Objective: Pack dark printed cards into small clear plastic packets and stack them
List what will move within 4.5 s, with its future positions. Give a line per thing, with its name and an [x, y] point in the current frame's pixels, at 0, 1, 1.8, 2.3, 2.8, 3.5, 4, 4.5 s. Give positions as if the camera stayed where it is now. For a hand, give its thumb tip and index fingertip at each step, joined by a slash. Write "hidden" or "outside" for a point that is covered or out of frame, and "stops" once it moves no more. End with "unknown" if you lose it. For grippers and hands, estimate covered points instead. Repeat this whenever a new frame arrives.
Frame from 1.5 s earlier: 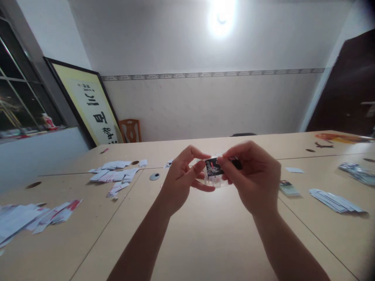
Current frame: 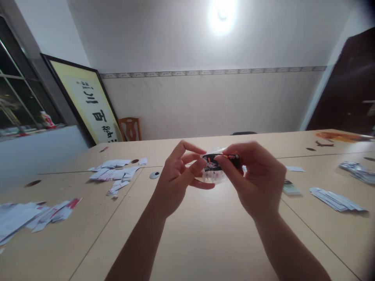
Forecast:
clear plastic packet: [213, 168] [213, 168] [214, 168] [214, 168] [207, 161] [201, 153] [203, 160] [203, 161]
dark printed card: [221, 162] [221, 162] [221, 162] [221, 162] [212, 158] [203, 152] [206, 156] [202, 154]
left hand: [210, 161]/[202, 156] [205, 158]/[199, 158] [206, 157]/[200, 158] [206, 158]/[202, 158] [203, 155]/[197, 156] [196, 153]/[192, 154] [201, 152]/[194, 155] [194, 150]/[187, 153]
right hand: [219, 158]/[226, 159] [219, 158]/[225, 159] [219, 159]/[225, 159] [220, 159]/[225, 160] [214, 154]/[216, 154] [208, 159]/[204, 149] [208, 155]/[213, 145] [211, 151]/[217, 161]

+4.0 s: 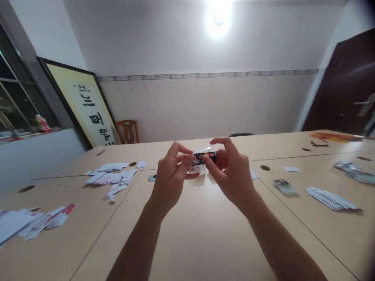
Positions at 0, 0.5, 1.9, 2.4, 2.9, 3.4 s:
right hand: [206, 158]/[210, 148] [208, 154]/[214, 163] [211, 155]/[220, 165] [212, 155]/[219, 166] [212, 155]/[221, 167] [211, 157]/[222, 168]

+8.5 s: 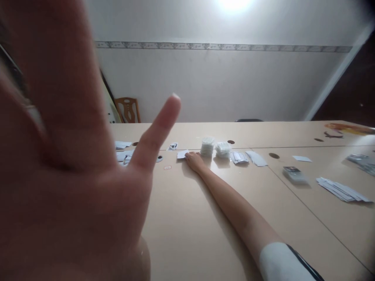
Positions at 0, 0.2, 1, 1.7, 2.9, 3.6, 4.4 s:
dark printed card: hidden hidden [194, 142] [198, 137] [208, 136] [208, 139] [211, 138]
white backing paper: [183, 155] [184, 154] [193, 149] [198, 144] [210, 139] [210, 140] [213, 139]
right hand: [185, 159]/[185, 158] [185, 158]/[185, 158] [205, 139]/[204, 140] [210, 145]/[212, 148] [212, 141]/[212, 148] [210, 146]/[210, 153] [213, 146]/[212, 152]

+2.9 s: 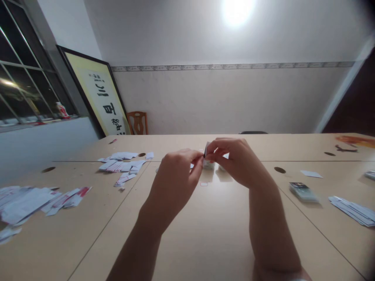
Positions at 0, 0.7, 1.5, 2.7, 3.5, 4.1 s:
dark printed card: [205, 151] [204, 154] [207, 154] [199, 149] [212, 152] [218, 158]
white backing paper: [207, 154] [206, 156] [209, 155] [201, 157] [215, 162] [225, 162]
left hand: [202, 159]/[207, 165] [203, 162]/[206, 169] [203, 160]/[212, 160] [196, 149]/[195, 154] [211, 156]/[211, 161] [216, 156]/[213, 154]
right hand: [209, 156]/[209, 163] [207, 161]/[206, 168] [208, 161]/[208, 167] [212, 158]/[214, 163] [219, 157]/[226, 163] [235, 162]/[245, 169]

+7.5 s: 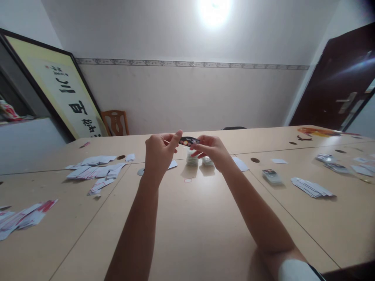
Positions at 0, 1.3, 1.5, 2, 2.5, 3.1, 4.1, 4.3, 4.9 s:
dark printed card: [189, 141] [211, 140] [210, 143] [209, 147] [210, 145] [195, 131] [200, 132] [204, 137] [194, 145]
clear plastic packet: [207, 154] [207, 154] [207, 154] [207, 155] [205, 154] [187, 153] [189, 137] [190, 137] [187, 134]
left hand: [184, 132]/[182, 144] [192, 147]/[189, 147] [193, 147]/[189, 147] [193, 149]/[190, 149] [193, 149]/[189, 148] [196, 153]/[186, 144] [184, 136]/[181, 130] [186, 136]/[185, 128] [190, 137]/[187, 120]
right hand: [190, 145]/[195, 147] [210, 143]/[218, 132] [209, 155]/[211, 137] [212, 157]/[208, 140] [211, 153]/[212, 136] [193, 143]/[224, 114] [200, 137]/[207, 119] [201, 136]/[204, 134] [191, 143]/[190, 144]

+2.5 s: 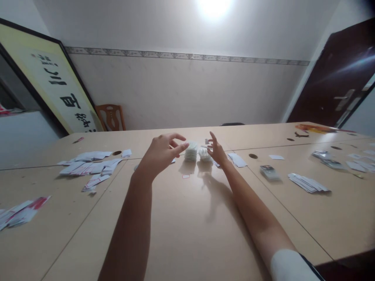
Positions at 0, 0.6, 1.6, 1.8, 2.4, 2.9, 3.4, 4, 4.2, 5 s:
dark printed card: [208, 141] [193, 126] [197, 127] [202, 132] [191, 140] [195, 146] [193, 146] [191, 138] [191, 139] [210, 117]
clear plastic packet: [203, 150] hidden [185, 129] [186, 129] [183, 126] [185, 125] [185, 121] hidden hidden [165, 120]
left hand: [191, 144]/[187, 144] [193, 148]/[184, 140] [181, 130]/[177, 124] [183, 130]/[182, 122] [187, 132]/[184, 113] [191, 144]/[185, 112] [186, 143]/[188, 111] [183, 137]/[174, 105] [183, 131]/[177, 111] [178, 131]/[170, 114]
right hand: [209, 149]/[210, 132] [191, 138]/[223, 108] [198, 131]/[206, 112] [199, 131]/[202, 128] [188, 138]/[187, 139] [180, 150]/[190, 154] [182, 151]/[189, 155] [188, 138]/[189, 138] [190, 138]/[193, 139] [209, 128]/[215, 117]

